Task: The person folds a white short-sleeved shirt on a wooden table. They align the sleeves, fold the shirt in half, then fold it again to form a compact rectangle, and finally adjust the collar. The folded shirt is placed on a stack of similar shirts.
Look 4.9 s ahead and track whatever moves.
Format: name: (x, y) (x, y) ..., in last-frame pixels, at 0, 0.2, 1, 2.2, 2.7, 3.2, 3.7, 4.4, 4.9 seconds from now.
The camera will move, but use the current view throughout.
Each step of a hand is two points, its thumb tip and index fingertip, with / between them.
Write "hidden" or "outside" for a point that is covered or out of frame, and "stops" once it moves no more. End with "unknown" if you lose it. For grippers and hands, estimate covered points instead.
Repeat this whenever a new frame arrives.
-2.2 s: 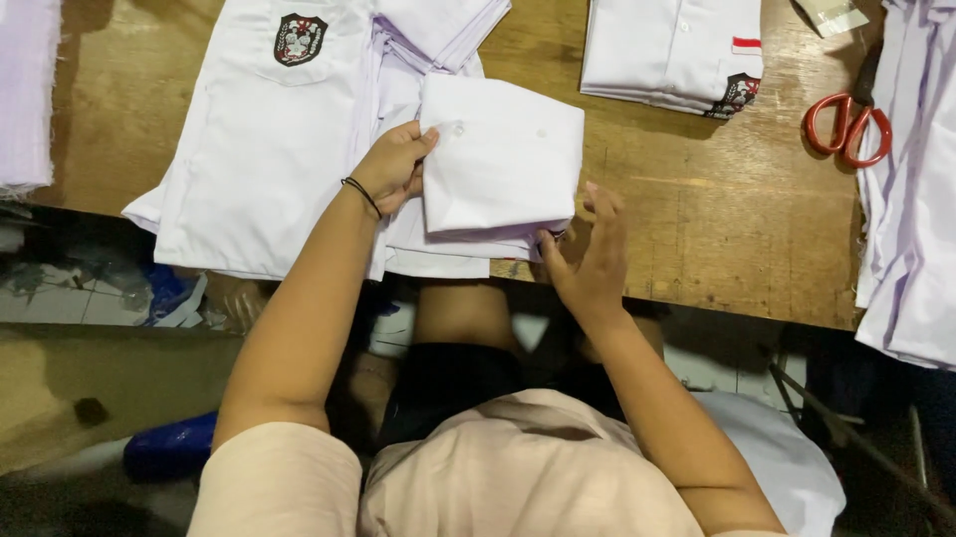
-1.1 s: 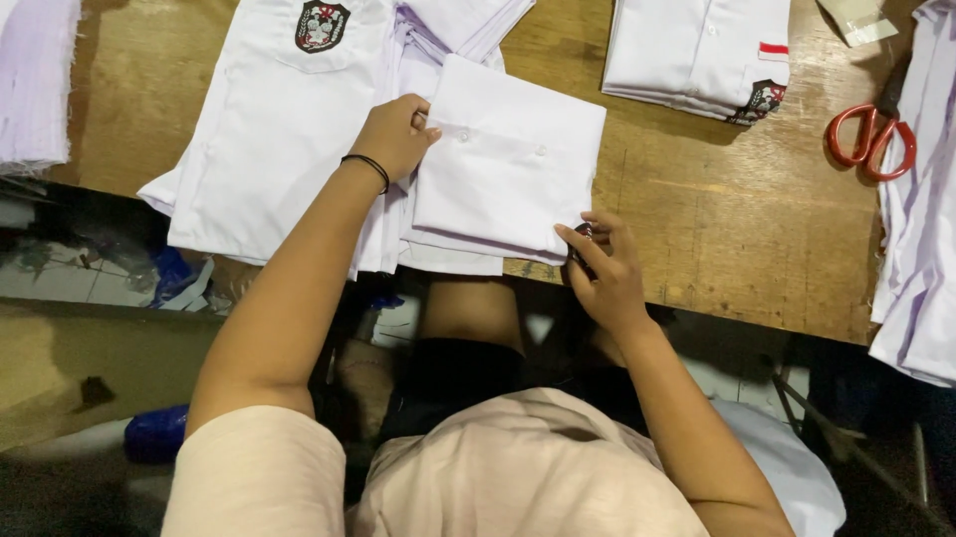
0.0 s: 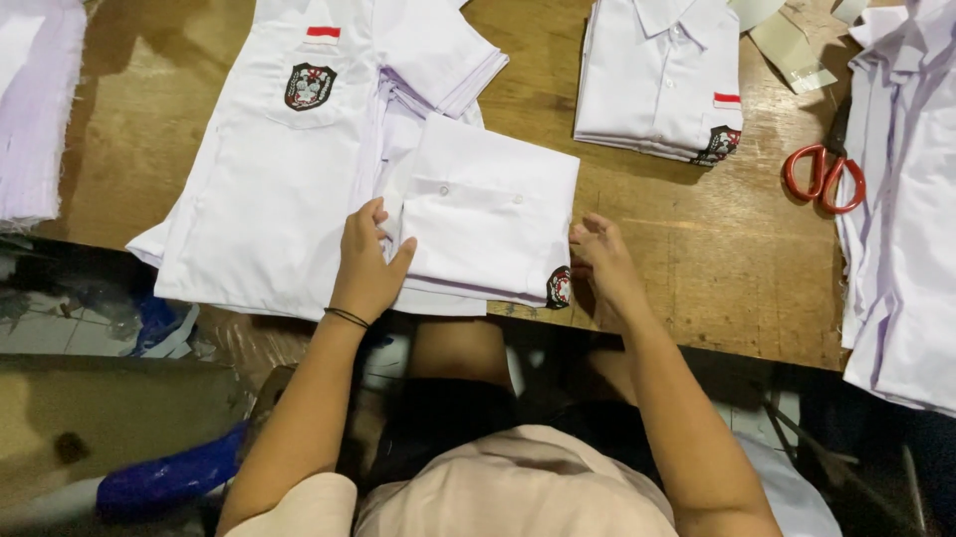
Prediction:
folded white short-sleeved shirt: (485, 212) (485, 209) (597, 239) (603, 242) (598, 241) (600, 246) (595, 239) (599, 237) (598, 231)
left hand: (411, 244)/(378, 206) (403, 244)/(375, 232) (517, 281)/(519, 259) (597, 241)/(583, 201) (668, 294)/(670, 247) (676, 325)/(679, 284) (662, 339)/(679, 295) (574, 327)/(580, 276) (571, 259)/(575, 248)
right hand: (579, 225)/(591, 215) (564, 213)/(559, 213) (673, 240)/(678, 231) (634, 278)/(657, 240) (651, 314)/(674, 271) (662, 248)/(652, 216) (646, 210)/(642, 187) (529, 189)/(534, 161) (606, 200)/(610, 171)

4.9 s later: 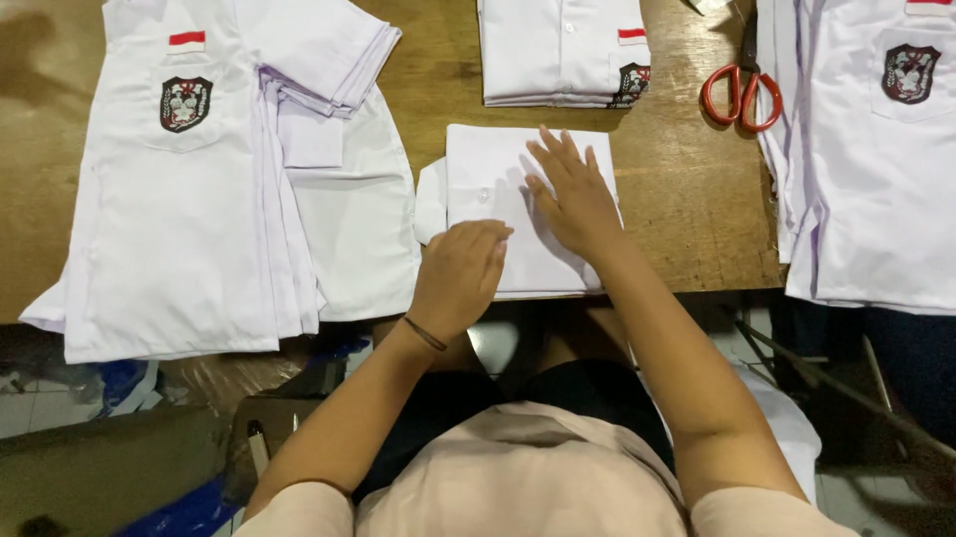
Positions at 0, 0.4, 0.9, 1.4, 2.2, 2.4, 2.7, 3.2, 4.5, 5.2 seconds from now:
folded white short-sleeved shirt: (529, 210) (532, 210) (536, 215) (532, 217) (532, 220) (531, 217) (531, 223) (533, 224) (575, 193) (534, 216)
left hand: (505, 246)/(510, 233) (543, 216)/(525, 176) (542, 216)/(526, 177) (528, 199)/(506, 163) (519, 220)/(512, 175) (522, 225)/(512, 182) (513, 244)/(512, 202) (468, 323)/(450, 300) (503, 236)/(439, 165) (449, 146)/(448, 140)
right hand: (530, 177)/(530, 145) (537, 218)/(535, 183) (572, 203)/(575, 165) (528, 193)/(532, 166) (527, 227)/(530, 190) (536, 232)/(533, 194) (576, 239)/(579, 201) (529, 305)/(531, 258) (671, 146)/(656, 149) (586, 167)/(610, 164)

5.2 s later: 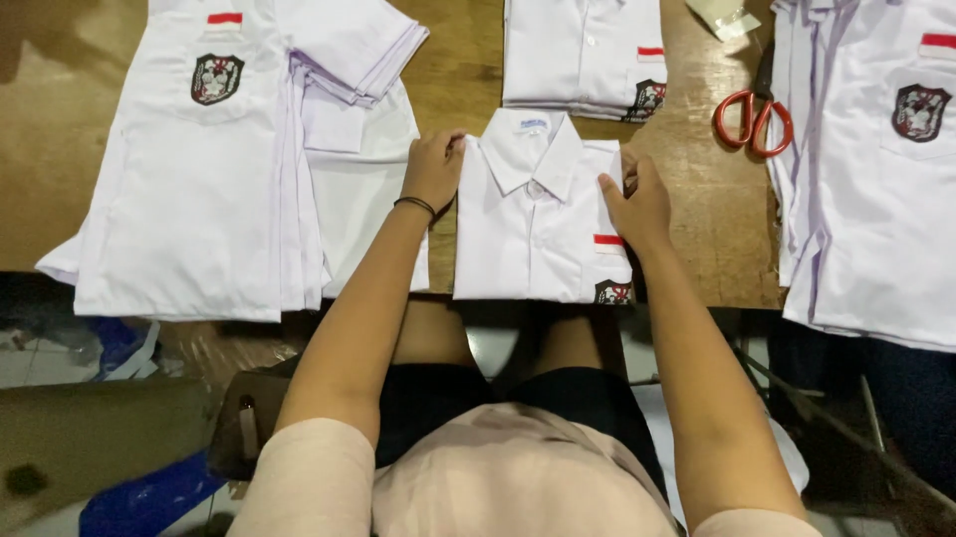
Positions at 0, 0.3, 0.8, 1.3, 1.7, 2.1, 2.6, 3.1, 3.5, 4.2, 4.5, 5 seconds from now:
left hand: (465, 138)/(465, 132) (464, 142)/(467, 133) (460, 142)/(470, 133) (466, 144)/(470, 135) (468, 145)/(471, 136) (466, 146)/(472, 141) (469, 142)/(469, 142) (467, 138)/(466, 139) (471, 119)/(475, 127) (460, 129)/(465, 137) (458, 133)/(479, 122) (460, 128)/(484, 118)
right hand: (597, 169)/(621, 168) (600, 174)/(617, 151) (604, 175)/(619, 154) (606, 176)/(619, 154) (605, 175)/(621, 154) (606, 176)/(621, 155) (606, 174)/(620, 153) (613, 178)/(623, 155) (618, 180)/(619, 159) (616, 179)/(616, 159) (618, 180)/(618, 160) (484, 278)/(480, 236)

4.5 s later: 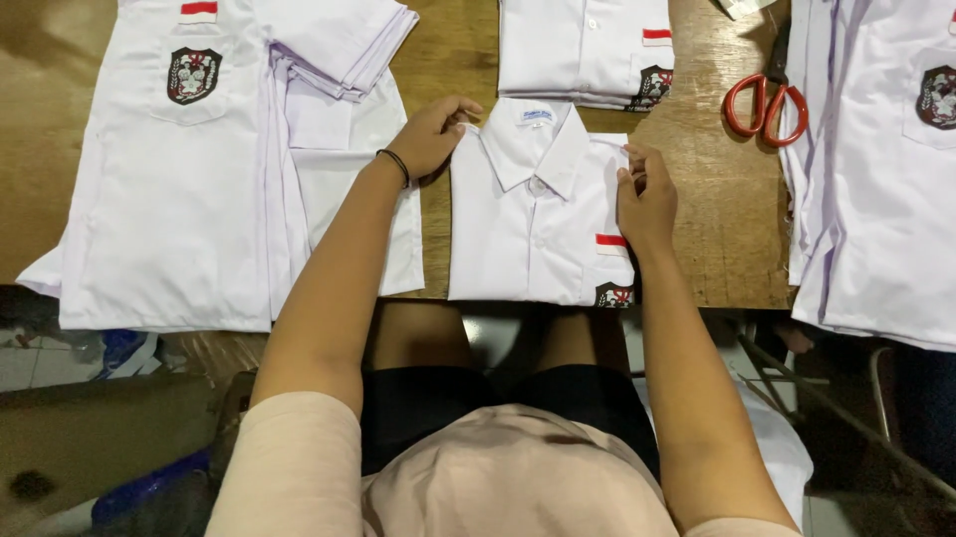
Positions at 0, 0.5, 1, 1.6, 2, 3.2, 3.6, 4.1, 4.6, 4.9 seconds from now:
left hand: (458, 126)/(480, 113) (460, 120)/(484, 109) (467, 133)/(480, 126) (473, 168)/(468, 130) (520, 228)/(506, 184) (594, 310)/(610, 285) (603, 330)/(619, 306) (555, 260)/(553, 227) stops
right hand: (625, 173)/(625, 152) (486, 279)/(482, 236) (471, 303)/(452, 254) (619, 166)/(616, 152) (604, 145)/(611, 141) (607, 143)/(607, 138) (594, 136)/(595, 125) (548, 194)/(557, 187) (551, 184)/(561, 182) (548, 194)/(555, 186)

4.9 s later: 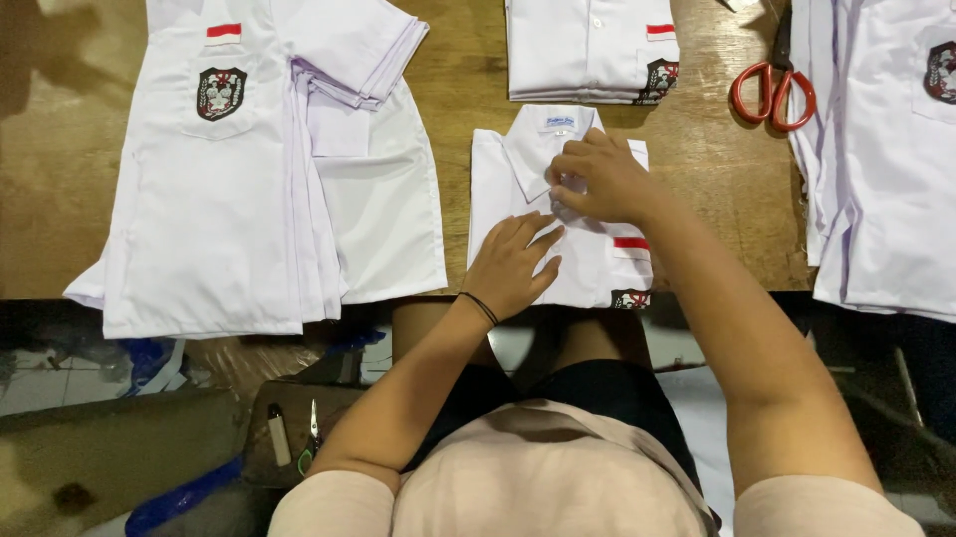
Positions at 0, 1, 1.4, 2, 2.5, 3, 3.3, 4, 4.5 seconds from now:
left hand: (560, 259)/(561, 233) (557, 259)/(563, 234) (551, 195)/(557, 168) (559, 183)/(555, 178) (557, 183)/(553, 182) (561, 182)/(556, 180) (559, 182)/(553, 182) (560, 186)/(555, 183) (551, 167)/(556, 172)
right hand: (555, 195)/(561, 187) (557, 187)/(563, 185) (572, 184)/(576, 186) (566, 176)/(584, 178) (593, 150)/(608, 143) (596, 139)/(600, 126) (601, 122)/(603, 129) (628, 110)/(621, 141) (613, 116)/(609, 137)

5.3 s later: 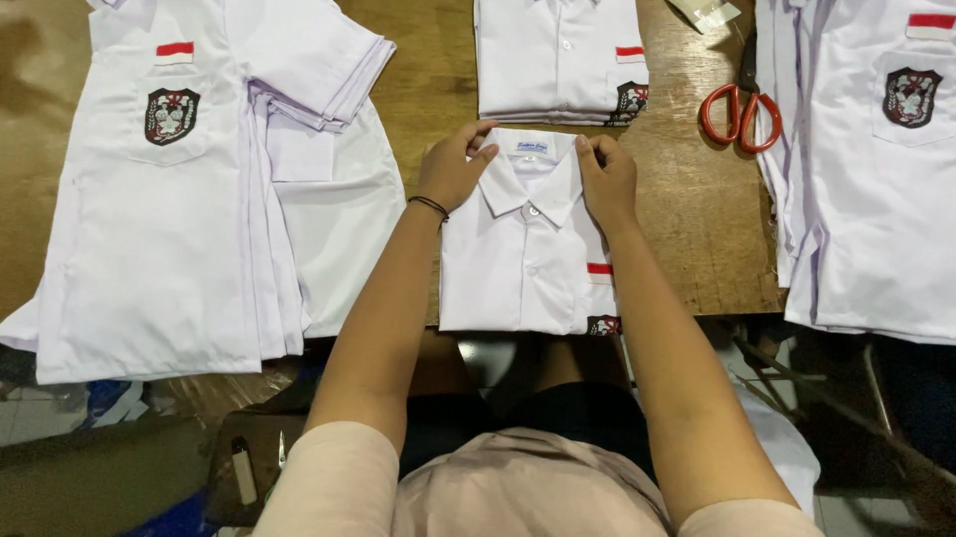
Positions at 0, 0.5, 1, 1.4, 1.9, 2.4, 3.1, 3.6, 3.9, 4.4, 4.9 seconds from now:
left hand: (497, 148)/(497, 125) (491, 135)/(494, 129) stops
right hand: (583, 136)/(578, 155) (583, 138)/(579, 156) (581, 140)/(578, 157) (588, 140)/(581, 159) (586, 139)/(580, 159) (583, 138)/(578, 159) (584, 137)/(580, 159) (585, 138)/(578, 159) (586, 139)/(580, 161) (591, 141)/(580, 160) (559, 175)/(582, 136)

